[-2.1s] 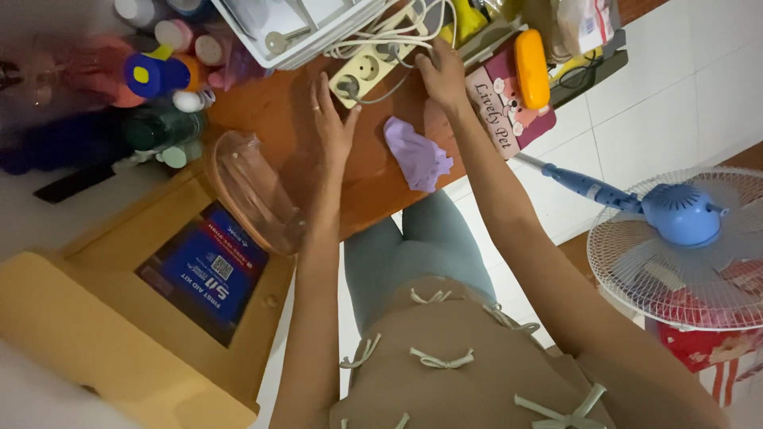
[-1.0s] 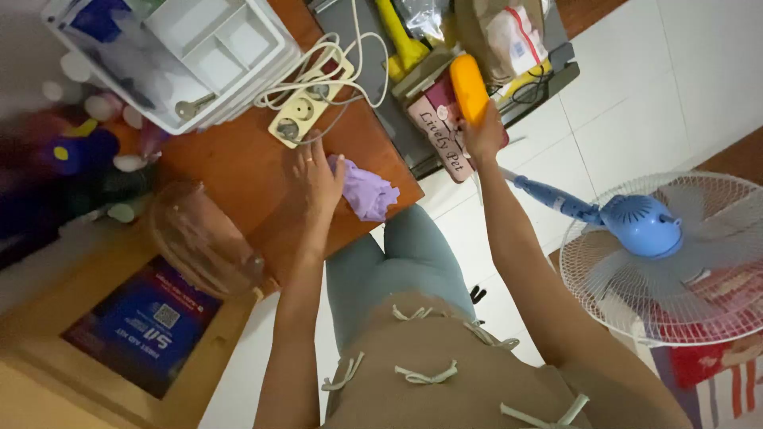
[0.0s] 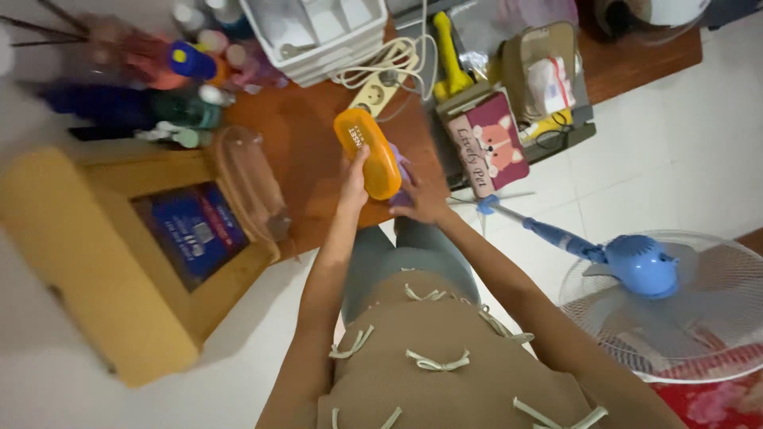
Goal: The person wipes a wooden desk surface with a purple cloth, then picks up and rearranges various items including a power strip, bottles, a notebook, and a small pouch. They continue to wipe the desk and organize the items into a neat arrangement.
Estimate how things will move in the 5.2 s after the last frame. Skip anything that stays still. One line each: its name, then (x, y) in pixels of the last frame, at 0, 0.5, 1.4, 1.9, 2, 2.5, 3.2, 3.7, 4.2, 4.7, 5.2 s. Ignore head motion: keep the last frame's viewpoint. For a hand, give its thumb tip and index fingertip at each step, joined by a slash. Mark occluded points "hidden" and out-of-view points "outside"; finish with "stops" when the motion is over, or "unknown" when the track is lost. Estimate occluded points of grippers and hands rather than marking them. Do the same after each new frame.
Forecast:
purple cloth: (402, 179) (343, 171) (303, 153) (337, 199) (345, 197) (375, 196) (373, 197) (440, 178) (472, 197) (467, 189) (478, 152)
orange glasses case: (367, 153) (326, 168) (313, 183) (286, 143) (284, 129) (288, 119) (260, 107) stops
maroon Lively Pet pouch: (489, 145) (489, 145) (489, 145) (489, 145) (489, 145) (489, 145) (489, 145) (489, 145) (489, 145) (485, 138) (503, 103)
left hand: (372, 140)/(362, 136) (319, 151)/(343, 148) (288, 160)/(326, 145) (302, 130)/(261, 125) (307, 137)/(265, 117) (298, 129)/(296, 96) (288, 124)/(264, 92) (411, 173)/(414, 148) (459, 174)/(461, 158) (470, 165)/(469, 156) (463, 166)/(463, 163)
right hand: (389, 204)/(392, 167) (337, 223)/(343, 200) (304, 163)/(295, 135) (324, 182)/(325, 184) (332, 184)/(333, 187) (366, 182)/(370, 191) (371, 179)/(365, 190) (461, 158)/(454, 157) (493, 171)/(489, 179) (490, 165)/(486, 169) (502, 122)/(500, 125)

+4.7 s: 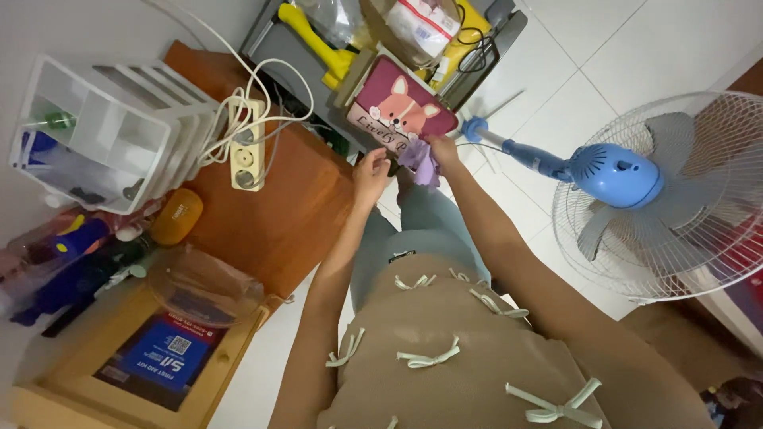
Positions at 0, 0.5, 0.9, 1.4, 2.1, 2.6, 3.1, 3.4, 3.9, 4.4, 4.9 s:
purple cloth: (420, 161) (380, 155) (387, 241) (324, 286) (327, 250) (317, 255) (330, 243) (347, 247) (373, 236) (361, 175) (352, 200)
maroon Lively Pet pouch: (401, 112) (363, 107) (314, 184) (244, 263) (232, 259) (239, 250) (246, 243) (268, 239) (304, 235) (295, 218) (289, 203)
cream power strip: (247, 144) (247, 144) (247, 144) (247, 144) (247, 144) (247, 144) (247, 144) (247, 144) (247, 144) (241, 149) (225, 173)
left hand: (388, 160)/(385, 149) (377, 170)/(380, 162) (287, 188)/(292, 179) (231, 254)/(213, 243) (253, 242)/(212, 243) (261, 243)/(209, 244) (254, 239)/(215, 237) (287, 240)/(249, 230) (296, 183)/(252, 177) (248, 179)/(214, 165) (260, 211)/(230, 212)
right hand: (422, 134)/(425, 136) (377, 122)/(380, 122) (365, 214)/(360, 208) (281, 300)/(297, 272) (292, 237)/(303, 235) (277, 250)/(279, 226) (302, 235)/(302, 227) (312, 240)/(321, 230) (334, 225)/(347, 218) (304, 184)/(310, 172) (305, 177)/(313, 152)

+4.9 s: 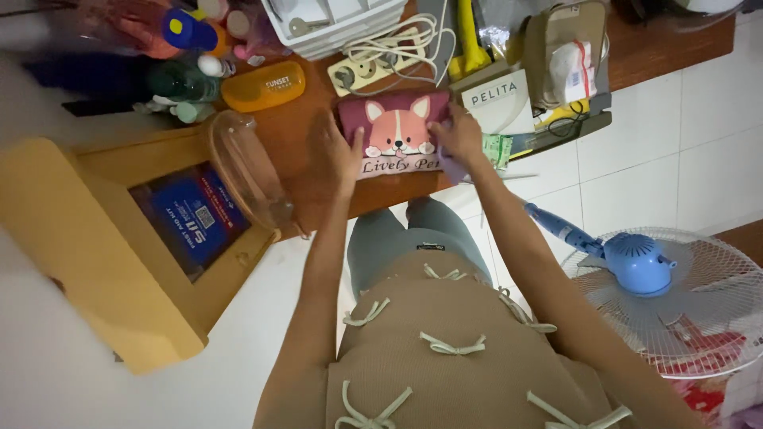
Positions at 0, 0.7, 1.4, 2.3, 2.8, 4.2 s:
purple cloth: (452, 166) (435, 139) (447, 152) (450, 190) (455, 182) (526, 166)
maroon Lively Pet pouch: (396, 133) (382, 124) (380, 136) (396, 138) (394, 131) (398, 122)
small green packet: (496, 150) (496, 150) (496, 150) (496, 150) (496, 150) (516, 132)
left hand: (358, 125)/(325, 107) (360, 128)/(327, 105) (355, 154)/(331, 148) (368, 134)/(357, 131) (392, 145)/(369, 127) (495, 111)/(468, 127)
right hand: (428, 119)/(443, 103) (422, 95)/(423, 86) (430, 114)/(428, 112) (429, 150)/(432, 148) (444, 143)/(450, 136) (532, 136)/(542, 135)

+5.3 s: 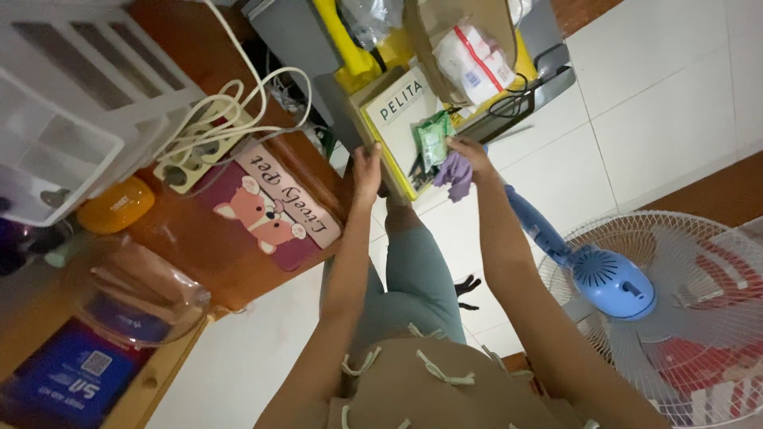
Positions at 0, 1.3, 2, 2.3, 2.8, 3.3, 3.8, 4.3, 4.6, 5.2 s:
purple cloth: (454, 174) (472, 177) (285, 271) (256, 296) (229, 295) (382, 269) (203, 420) (152, 292) (187, 338) (252, 300)
khaki binder notebook: (391, 129) (370, 207) (319, 291) (311, 314) (265, 251) (262, 253) (196, 274) (253, 221) (207, 248) (190, 266)
left hand: (378, 141)/(366, 146) (349, 232)/(335, 205) (302, 301)/(285, 270) (292, 323)/(273, 292) (265, 281)/(239, 261) (247, 306)/(213, 268) (202, 287)/(213, 250) (276, 307)/(281, 303) (254, 317)/(247, 309) (182, 252)/(173, 249)
right hand: (439, 138)/(440, 143) (497, 158)/(500, 142) (245, 278)/(219, 247) (209, 320)/(183, 291) (226, 316)/(191, 294) (338, 227)/(352, 212) (170, 412)/(177, 390) (135, 300)/(97, 271) (169, 332)/(140, 310) (216, 291)/(185, 248)

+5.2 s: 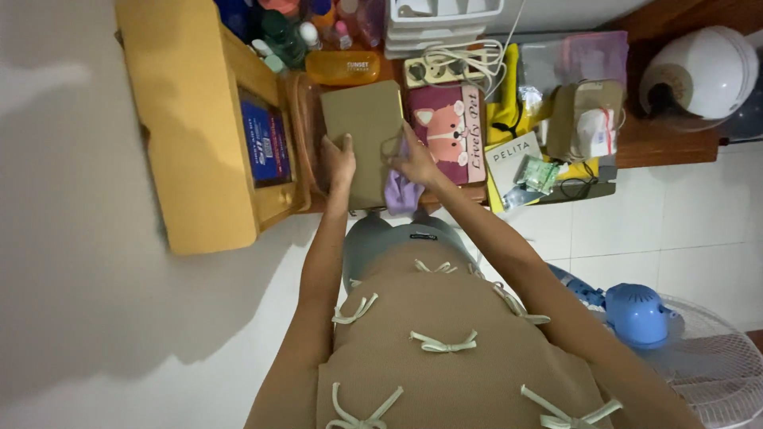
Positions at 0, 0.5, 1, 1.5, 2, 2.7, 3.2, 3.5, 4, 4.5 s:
purple cloth: (403, 188) (396, 183) (452, 196) (450, 198) (513, 225) (500, 213) (494, 208) (502, 207) (515, 179) (552, 128)
white PELITA book: (516, 169) (516, 169) (516, 169) (516, 169) (516, 169) (498, 159) (490, 159) (507, 151) (521, 120) (566, 127)
left hand: (348, 134)/(326, 134) (371, 153)/(333, 130) (437, 176)/(438, 139) (432, 187)/(441, 144) (506, 190)/(521, 164) (490, 158)/(466, 157) (483, 156)/(462, 162) (510, 149)/(484, 157) (515, 122)/(503, 119) (529, 103)/(547, 118)
right hand: (384, 164)/(397, 117) (389, 154)/(397, 122) (452, 155)/(465, 145) (462, 170)/(467, 156) (539, 198)/(526, 198) (521, 192)/(518, 201) (516, 189)/(507, 201) (524, 188)/(513, 199) (540, 166)/(528, 178) (572, 129)/(584, 105)

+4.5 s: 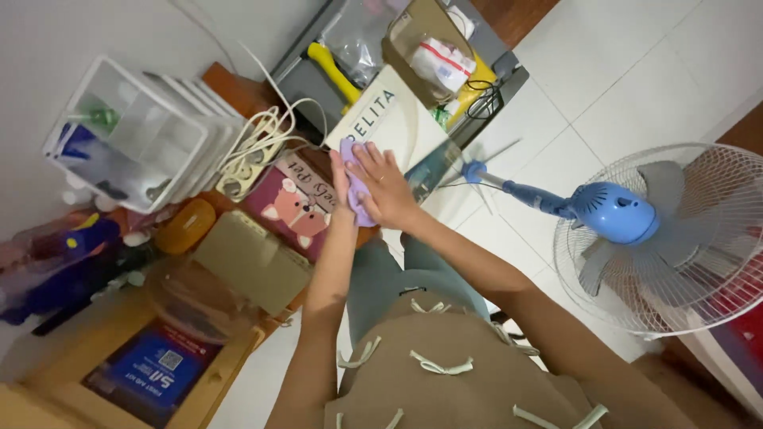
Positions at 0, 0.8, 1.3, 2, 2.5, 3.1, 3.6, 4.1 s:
purple cloth: (358, 182) (344, 153) (328, 238) (285, 271) (289, 259) (364, 236) (438, 204) (433, 185)
white PELITA book: (393, 133) (319, 199) (281, 237) (253, 277) (251, 268) stops
yellow book: (407, 181) (407, 181) (407, 181) (407, 181) (407, 181) (407, 181) (407, 181) (394, 155)
left hand: (339, 152)/(371, 141) (278, 210)/(297, 198) (244, 250)/(275, 242) (213, 277)/(207, 271) (234, 274)/(205, 271) (303, 240)/(271, 229) (398, 182)/(380, 159) (395, 178)/(377, 181)
right hand: (376, 168)/(370, 134) (340, 131)/(323, 119) (320, 225)/(312, 204) (255, 262)/(268, 243) (272, 247)/(270, 232) (362, 218)/(357, 204) (443, 180)/(438, 177) (434, 160)/(441, 157)

